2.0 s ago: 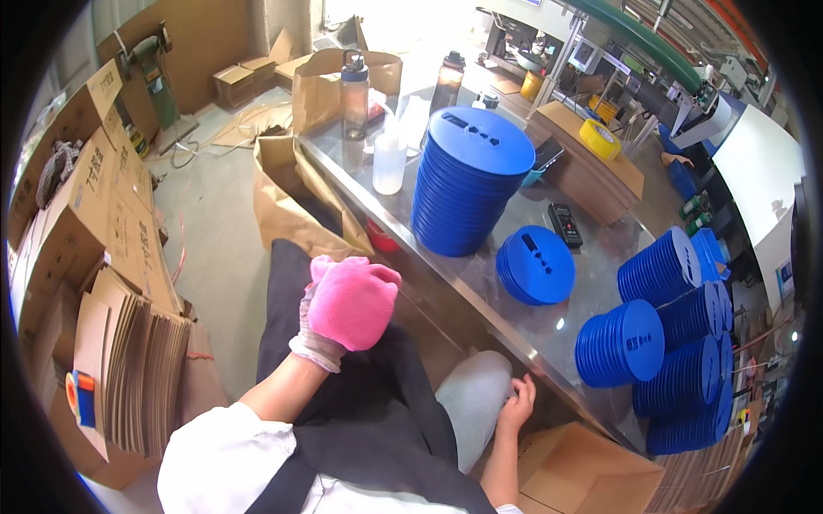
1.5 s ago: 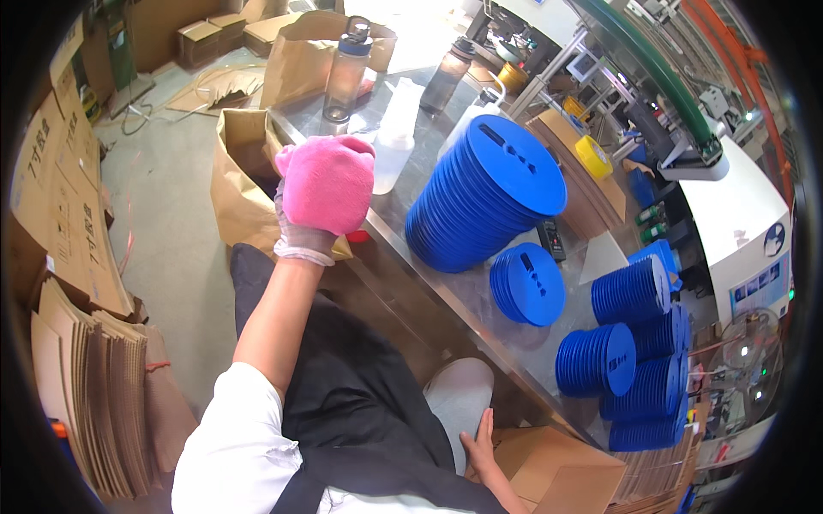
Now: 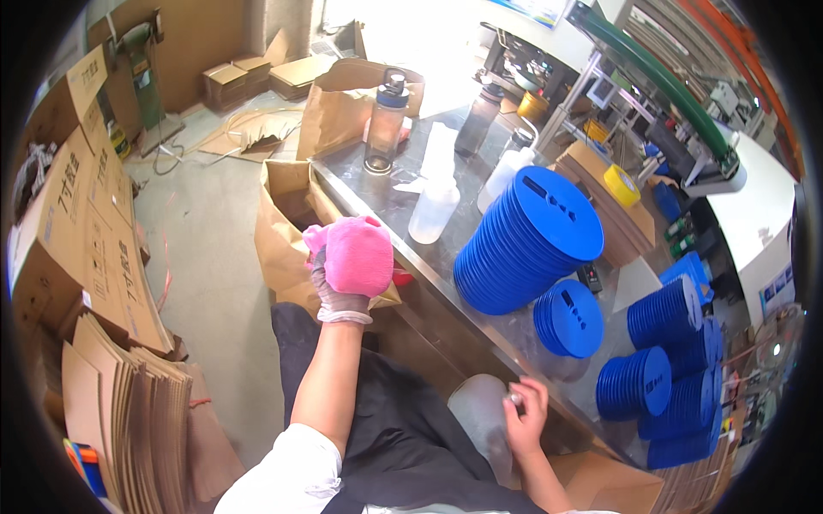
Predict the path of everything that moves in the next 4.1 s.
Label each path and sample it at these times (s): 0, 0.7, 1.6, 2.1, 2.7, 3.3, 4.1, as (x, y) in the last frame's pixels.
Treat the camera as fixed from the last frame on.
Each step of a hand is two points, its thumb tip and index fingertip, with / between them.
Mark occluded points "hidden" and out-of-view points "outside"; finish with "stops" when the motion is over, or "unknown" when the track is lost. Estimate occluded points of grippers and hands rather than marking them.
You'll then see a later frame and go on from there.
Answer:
pink cloth-wrapped wiping pad: (355, 256) (339, 239) (407, 305) (357, 404) (395, 432) (391, 435) (390, 445)
left hand: (317, 250)/(325, 231) (306, 238)/(322, 213) (413, 318)/(396, 249) (359, 410)/(309, 350) (357, 401)/(365, 398) (380, 448)/(327, 397) (397, 463)/(336, 399)
right hand: (509, 402)/(513, 390) (359, 85)/(366, 46) (452, 294)/(433, 265) (376, 394)/(358, 360) (413, 418)/(395, 406) (406, 422)/(400, 390) (392, 431)/(387, 403)

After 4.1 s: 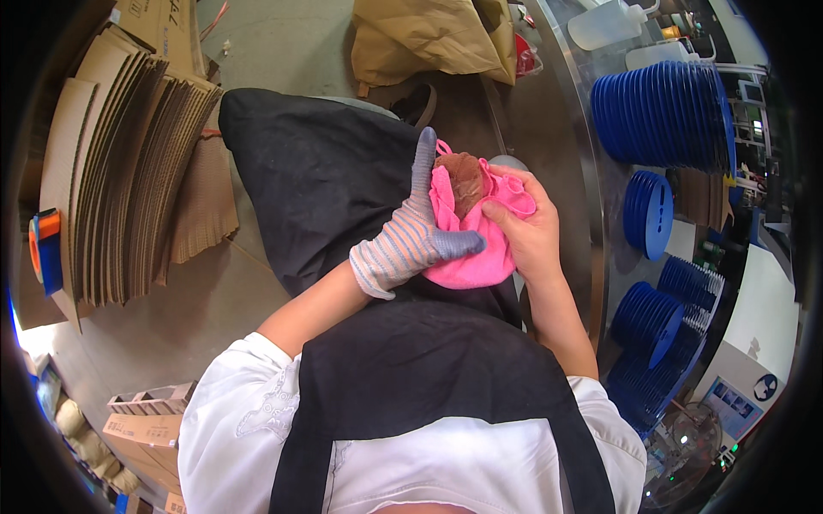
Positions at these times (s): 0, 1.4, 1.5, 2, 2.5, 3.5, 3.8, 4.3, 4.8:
pink cloth-wrapped wiping pad: (475, 222) (456, 233) (453, 235) (511, 195) (479, 208) (453, 187) (446, 183) (442, 187) (452, 178)
left hand: (484, 248)/(428, 137) (465, 252)/(493, 216) (454, 249)/(479, 221) (422, 158)/(403, 137) (497, 243)/(497, 170) (431, 192)/(442, 156) (413, 193)/(431, 152) (460, 211)/(466, 171) (457, 194)/(454, 159)
right hand: (483, 206)/(493, 169) (480, 245)/(469, 164) (477, 249)/(461, 181) (533, 210)/(517, 173) (472, 241)/(483, 173) (516, 208)/(532, 209) (507, 210)/(524, 198) (498, 217)/(511, 211) (471, 228)/(485, 180)

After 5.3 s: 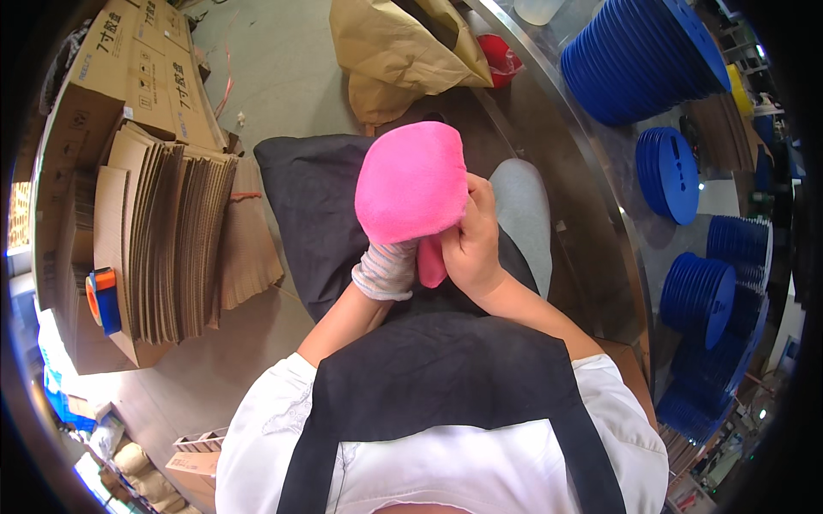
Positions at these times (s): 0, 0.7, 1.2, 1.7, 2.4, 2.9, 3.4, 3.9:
pink cloth-wrapped wiping pad: (411, 185) (411, 187) (390, 183) (390, 191) (373, 174) (391, 167) (348, 153) (396, 148)
left hand: (433, 205)/(440, 188) (440, 208)/(438, 182) (389, 190)/(414, 157) (396, 203)/(418, 176) (361, 172)/(390, 150) (419, 188)/(416, 165) (345, 140)/(368, 126) (419, 169)/(400, 134)
right hand: (450, 215)/(439, 186) (443, 194)/(439, 181) (435, 185)/(438, 158) (433, 187)/(420, 167) (448, 184)/(456, 164) (440, 189)/(418, 164) (426, 225)/(412, 193) (383, 229)/(378, 159)

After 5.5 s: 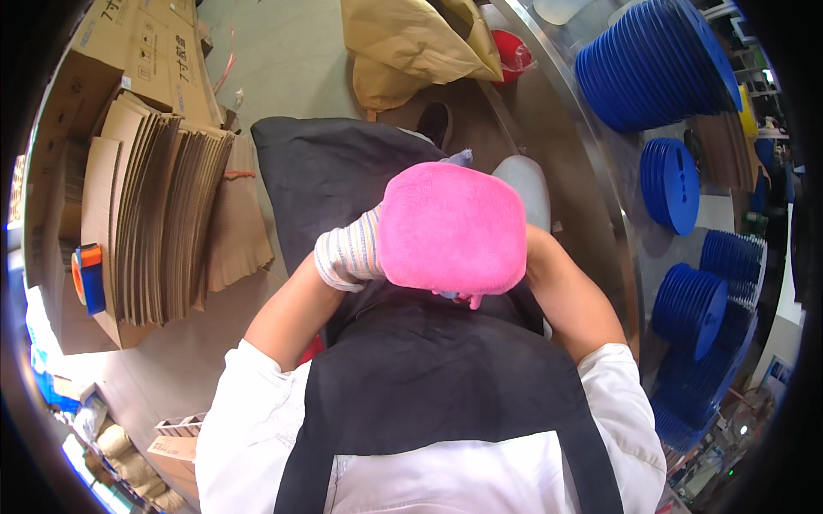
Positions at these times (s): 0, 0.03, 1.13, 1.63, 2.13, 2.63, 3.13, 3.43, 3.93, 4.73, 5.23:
pink cloth-wrapped wiping pad: (453, 229) (454, 228) (417, 180) (431, 173) (428, 168) (438, 175) (445, 188) (444, 187) (455, 202) (518, 108) (507, 132)
left hand: (466, 249)/(488, 191) (466, 250)/(488, 192) (454, 226)/(468, 201) (464, 198)/(454, 151) (463, 192)/(454, 152) (466, 216)/(461, 164) (469, 204)/(465, 155) (453, 190)/(453, 151) (475, 201)/(467, 177) (521, 121)/(530, 97) (521, 141)/(519, 128)
right hand: (455, 267)/(445, 271) (454, 267)/(445, 272) (450, 253)/(438, 235) (453, 226)/(459, 174) (480, 231)/(496, 143) (425, 253)/(441, 175) (448, 257)/(501, 141) (444, 247)/(497, 133) (428, 247)/(484, 128) (527, 226)/(526, 186) (525, 221)/(508, 188)

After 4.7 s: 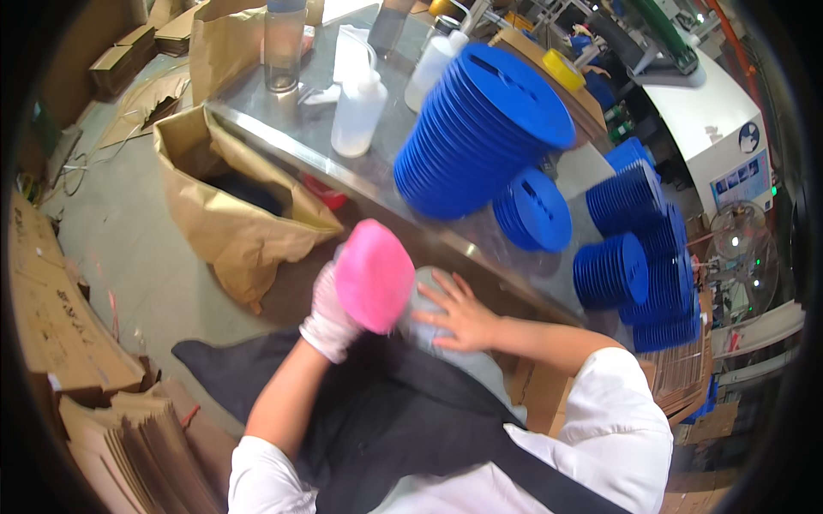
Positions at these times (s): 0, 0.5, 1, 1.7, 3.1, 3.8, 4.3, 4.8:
pink cloth-wrapped wiping pad: (374, 275) (375, 282) (326, 323) (393, 213) outside hidden hidden hidden
left hand: (383, 286)/(378, 258) (391, 284)/(382, 269) (348, 321)/(344, 313) (413, 245)/(382, 286) outside unknown
right hand: (437, 342)/(417, 316) (434, 351)/(405, 333) (452, 419)/(431, 400) outside outside outside outside outside

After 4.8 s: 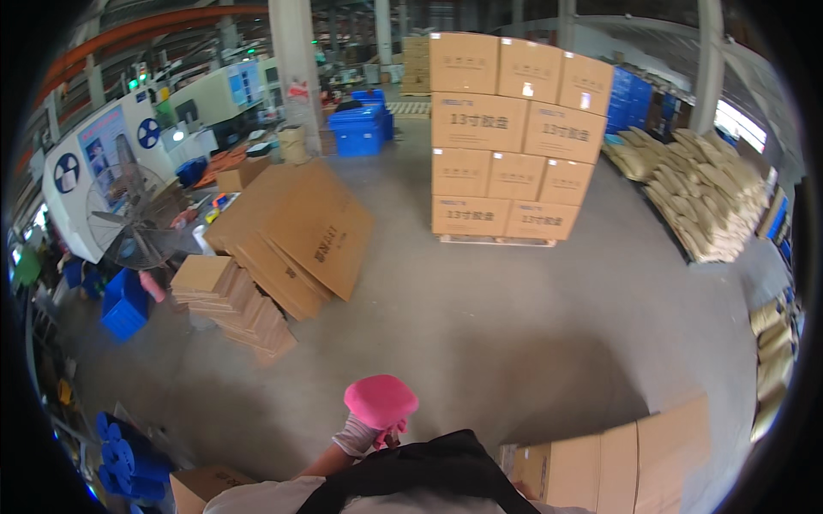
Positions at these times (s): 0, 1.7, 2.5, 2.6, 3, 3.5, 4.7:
pink cloth-wrapped wiping pad: (381, 402) (353, 161) (340, 117) (334, 118) (310, 120) (290, 117) (244, 123)
left hand: (394, 406)/(401, 419) (361, 158)/(362, 161) (343, 115)/(345, 116) (337, 115)/(339, 117) (313, 118)/(317, 121) (293, 115)/(296, 117) (244, 122)/(248, 124)
right hand: (504, 484)/(502, 484) (378, 67)/(381, 52) (396, 149)/(395, 151) (376, 138)/(374, 139) (358, 145)/(358, 148) (344, 146)/(345, 149) (283, 144)/(284, 145)

